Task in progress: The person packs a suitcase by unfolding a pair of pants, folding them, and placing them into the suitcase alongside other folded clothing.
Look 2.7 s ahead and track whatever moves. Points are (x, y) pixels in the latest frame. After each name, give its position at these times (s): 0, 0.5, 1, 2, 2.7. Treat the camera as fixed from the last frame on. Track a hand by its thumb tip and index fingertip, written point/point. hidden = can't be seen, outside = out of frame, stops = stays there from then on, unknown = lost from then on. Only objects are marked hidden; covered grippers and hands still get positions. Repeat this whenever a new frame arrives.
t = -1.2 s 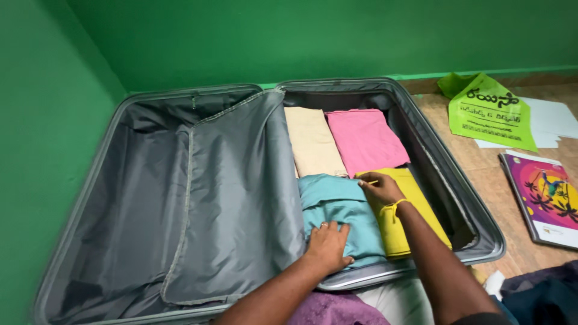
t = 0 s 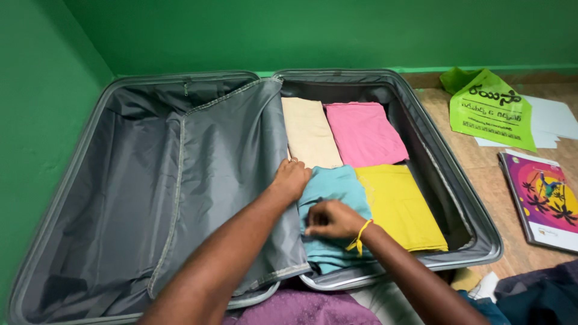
left hand: (301, 181)/(305, 177) (297, 179)/(298, 180) (296, 176)/(299, 174) (329, 256)/(321, 195) (334, 252)/(321, 230)
right hand: (311, 231)/(314, 224) (310, 245)/(312, 242) (315, 266)/(318, 266) (324, 226)/(322, 187) (326, 232)/(326, 195)

